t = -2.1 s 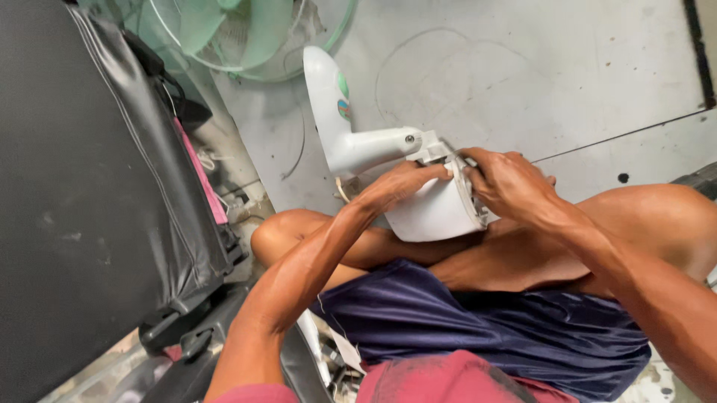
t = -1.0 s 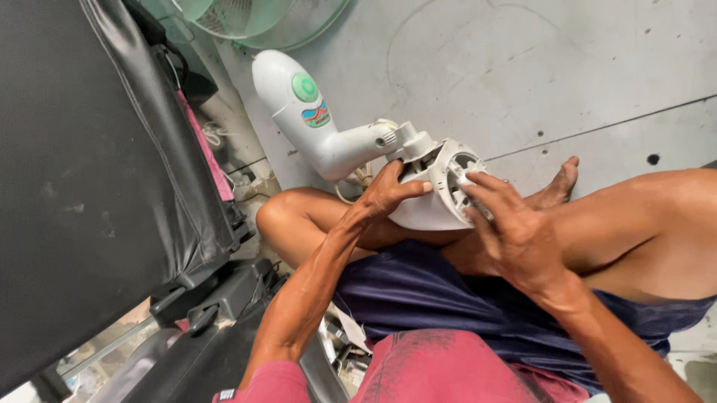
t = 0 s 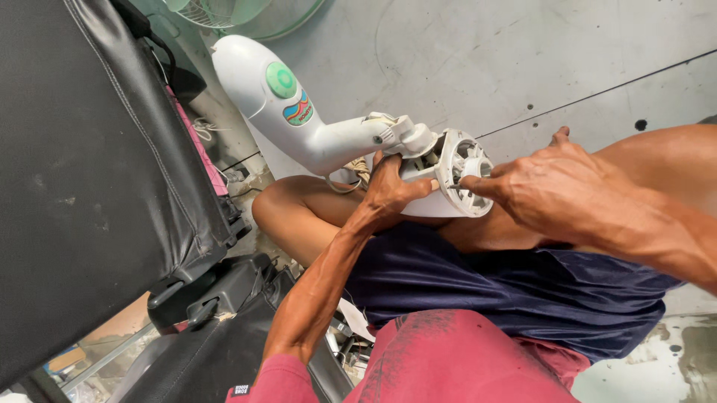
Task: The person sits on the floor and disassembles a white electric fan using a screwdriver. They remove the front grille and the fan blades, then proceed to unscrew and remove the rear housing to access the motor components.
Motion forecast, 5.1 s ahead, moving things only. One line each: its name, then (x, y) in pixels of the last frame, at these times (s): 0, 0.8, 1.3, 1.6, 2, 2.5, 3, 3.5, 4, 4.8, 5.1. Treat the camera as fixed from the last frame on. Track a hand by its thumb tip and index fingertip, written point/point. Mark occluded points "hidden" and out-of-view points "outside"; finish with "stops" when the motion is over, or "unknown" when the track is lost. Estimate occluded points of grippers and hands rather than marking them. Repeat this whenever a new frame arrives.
white fan body with motor housing: (375, 134) (375, 143) (366, 155) (363, 151) (358, 146) (336, 119) (334, 79) (336, 73) (335, 65) (332, 64) (329, 66)
thin metal screwdriver: (462, 187) (464, 180) (458, 174) (453, 168) (460, 164) (449, 116) (456, 128) (457, 129) (493, 101) (478, 57) (465, 47)
left hand: (435, 181)/(418, 157) (441, 188)/(417, 155) (451, 176)/(413, 152) (448, 170)/(411, 154) (442, 156)/(407, 153) (418, 117)/(394, 130) (401, 90)/(377, 116) (387, 86)/(367, 117) (403, 110)/(359, 71) (405, 117)/(363, 71) (402, 117)/(364, 74)
right hand: (508, 191)/(467, 183) (478, 215)/(462, 188) (469, 204)/(458, 181) (456, 186)/(459, 174) (445, 167)/(459, 161) (426, 122)/(428, 118) (451, 134)/(443, 125) (441, 127)/(431, 121) (449, 105)/(437, 106) (431, 91)/(438, 99) (442, 88)/(431, 104)

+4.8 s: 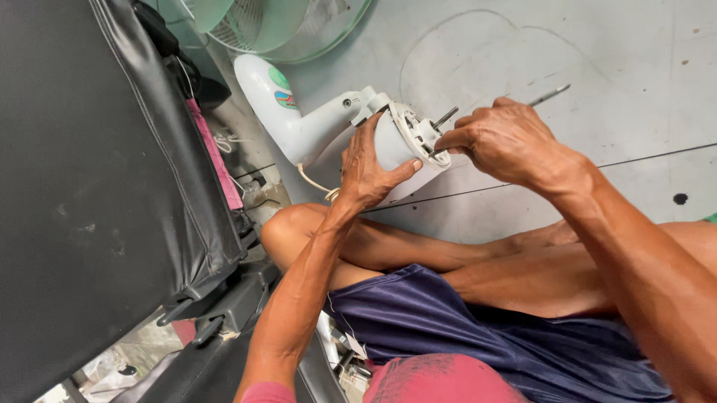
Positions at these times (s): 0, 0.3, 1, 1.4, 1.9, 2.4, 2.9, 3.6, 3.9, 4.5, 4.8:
white fan body with motor housing: (350, 106) (346, 107) (341, 109) (338, 110) (337, 113) (340, 115) (339, 118) (343, 121) (336, 125) (317, 132) (331, 129)
thin metal screwdriver: (502, 118) (490, 104) (489, 159) (485, 170) (489, 174) (492, 162) (500, 163) (448, 169) (451, 170) (463, 158) (479, 143)
left hand: (419, 167)/(381, 112) (416, 165)/(382, 116) (417, 164)/(383, 116) (417, 162)/(383, 115) (417, 161)/(381, 118) (433, 194)/(376, 114) (402, 169)/(363, 118) (361, 136)/(353, 98) (350, 142)/(338, 104) (334, 138)/(315, 112) (359, 124)/(331, 104)
right hand: (448, 146)/(456, 153) (461, 142)/(448, 156) (453, 161)/(435, 151) (453, 164)/(434, 153) (437, 160)/(442, 154) (435, 162)/(441, 149) (436, 167)/(442, 153) (403, 197)/(438, 151) (410, 201)/(438, 156) (433, 189)/(467, 98) (437, 174)/(485, 77)

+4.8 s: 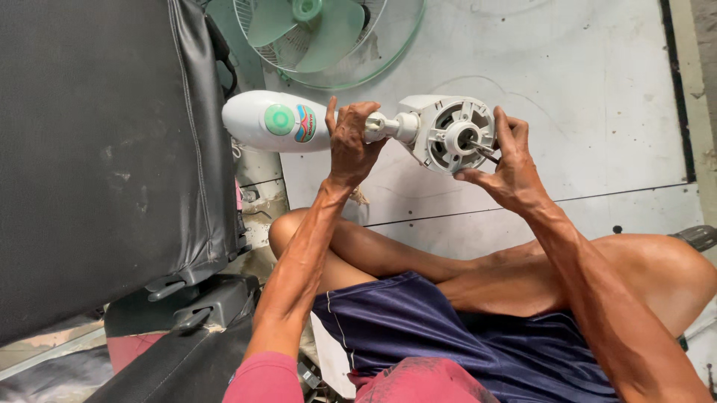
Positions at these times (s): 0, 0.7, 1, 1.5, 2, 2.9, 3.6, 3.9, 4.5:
white fan body with motor housing: (376, 127) (394, 142) (393, 162) (388, 174) (377, 158) (384, 174) stops
thin metal screwdriver: (488, 156) (510, 182) (526, 187) (556, 187) (531, 195) (466, 218) (461, 237) (461, 235) (475, 193)
left hand: (391, 133)/(377, 109) (393, 141)/(390, 127) (384, 165)/(393, 146) (379, 161)/(386, 153) (422, 177)/(404, 136) (460, 160)/(419, 110) (461, 163)/(418, 110) (470, 168)/(420, 110) (467, 170)/(418, 112)
right hand: (453, 178)/(497, 108) (466, 181)/(497, 136) (476, 189)/(486, 159) (482, 197)/(503, 183) (483, 189)/(486, 184) (469, 199)/(464, 199) (462, 199)/(459, 198) (460, 196)/(459, 195) (470, 196)/(465, 191)

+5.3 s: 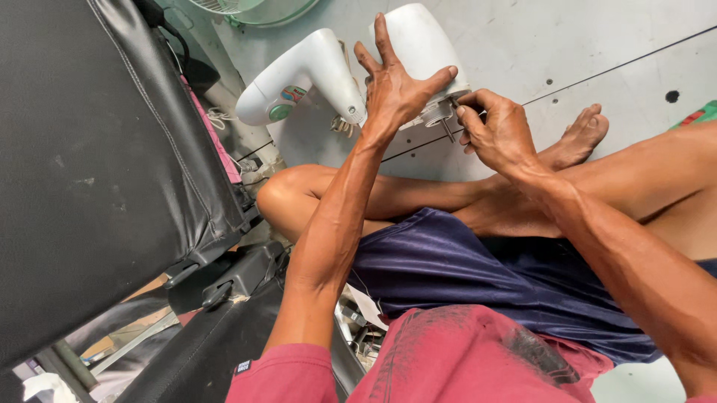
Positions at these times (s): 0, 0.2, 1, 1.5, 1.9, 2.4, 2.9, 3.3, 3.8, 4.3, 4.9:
thin metal screwdriver: (456, 106) (455, 106) (468, 67) (504, 102) (463, 77) (468, 69) (527, 73) (472, 76) (454, 82) (455, 75) (434, 140)
left hand: (453, 74)/(377, 16) (453, 72)/(376, 15) (451, 47)/(364, 9) (452, 45)/(366, 5) (450, 45)/outside (453, 49)/(366, 2) stops
right hand: (462, 108)/(453, 110) (459, 112)/(451, 104) (465, 74)/(457, 70) (449, 88)/(445, 90) (463, 76)/(457, 76) (464, 73)/(457, 71) (467, 75)/(469, 71) (466, 80)/(463, 73) (456, 86)/(451, 84) (454, 78)/(451, 81) (444, 75)/(447, 82)

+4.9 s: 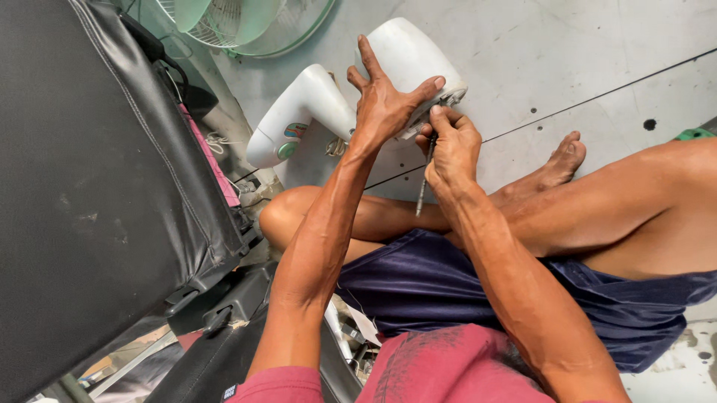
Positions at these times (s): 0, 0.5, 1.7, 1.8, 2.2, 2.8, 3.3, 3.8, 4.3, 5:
white fan body with motor housing: (347, 125) (346, 124) (340, 106) (337, 107) (339, 105) (338, 102) (337, 109) (343, 113) (331, 111) (334, 115)
thin metal screwdriver: (428, 166) (424, 159) (403, 164) (405, 160) (401, 159) (401, 161) (417, 169) (456, 158) (500, 150) (472, 150)
left hand: (442, 84)/(358, 37) (441, 82)/(359, 37) (438, 90)/(395, 19) (439, 91)/(395, 18) (438, 90)/(414, 37) (443, 88)/(408, 31) (438, 85)/(406, 31) (436, 76)/(407, 29) (411, 110)/(348, 75) (408, 113)/(370, 83)
right hand: (436, 105)/(439, 110) (438, 102)/(442, 108) (434, 110)/(433, 115) (435, 109)/(434, 113) (438, 109)/(431, 111) (437, 112)/(432, 111) (442, 110)/(440, 115) (458, 110)/(460, 101) (447, 144)/(446, 137) (429, 132)/(436, 133)

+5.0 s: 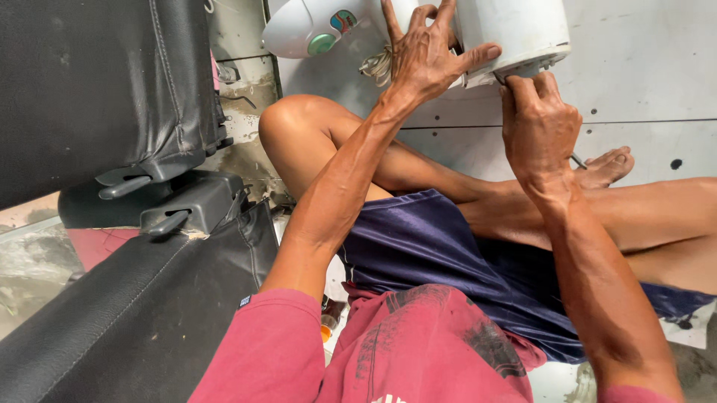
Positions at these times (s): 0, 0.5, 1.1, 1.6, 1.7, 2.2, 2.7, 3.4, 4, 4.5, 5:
thin metal screwdriver: (541, 122) (497, 79) (498, 77) (496, 78) (495, 80) (581, 115) (582, 77) (498, 79) (601, 74) (606, 52) (603, 37)
right hand: (504, 85)/(511, 89) (501, 83)/(506, 93) (502, 85)/(503, 82) (501, 84)/(500, 80) (497, 84)/(498, 77) (530, 79)/(523, 89) (496, 67)/(522, 89) (506, 83)/(505, 86) (523, 74)/(508, 61) (529, 71)/(515, 70) (525, 66)/(498, 53)

